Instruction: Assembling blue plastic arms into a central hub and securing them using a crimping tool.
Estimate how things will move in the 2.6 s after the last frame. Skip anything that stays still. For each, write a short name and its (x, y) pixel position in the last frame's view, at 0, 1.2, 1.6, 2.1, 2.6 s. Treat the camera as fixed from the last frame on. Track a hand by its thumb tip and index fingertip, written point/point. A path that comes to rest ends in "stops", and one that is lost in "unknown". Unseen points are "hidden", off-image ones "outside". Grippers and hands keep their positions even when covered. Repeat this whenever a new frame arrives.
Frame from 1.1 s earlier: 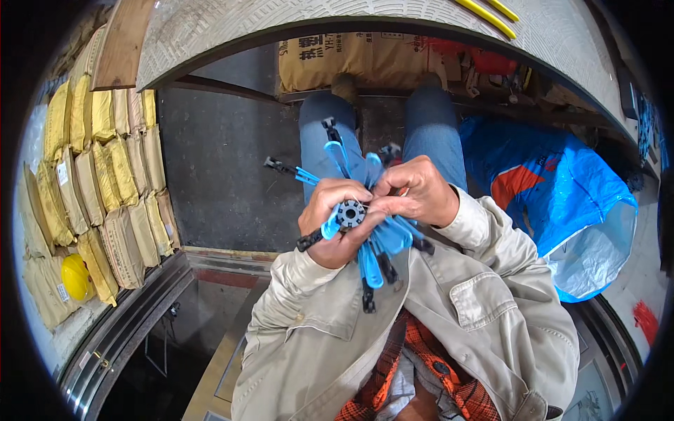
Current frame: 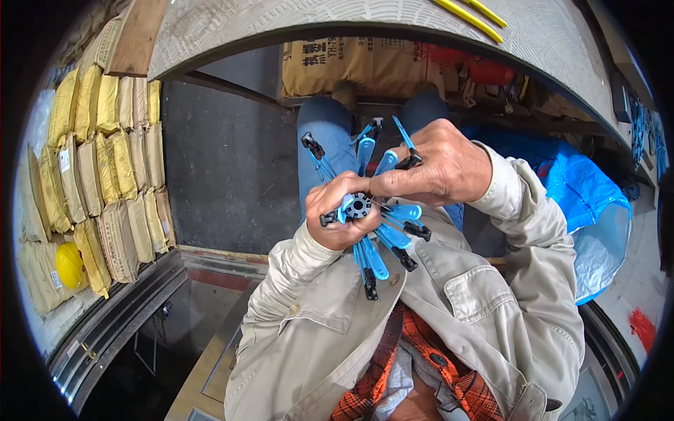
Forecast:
black hub with blue plastic arms: (357, 206) (319, 180) (330, 186) (323, 185) (333, 209)
yellow-handled crimping pliers: (471, 15) (418, 115) (399, 142) (387, 167) (405, 211)
left hand: (375, 209)/(371, 195) (346, 184)/(348, 163) (350, 196)/(353, 166) (344, 195)/(345, 165) (365, 247)/(368, 192)
right hand: (397, 187)/(372, 183) (419, 74)/(420, 68) (413, 112)/(398, 114) (402, 148)/(396, 139) (450, 219)/(428, 188)

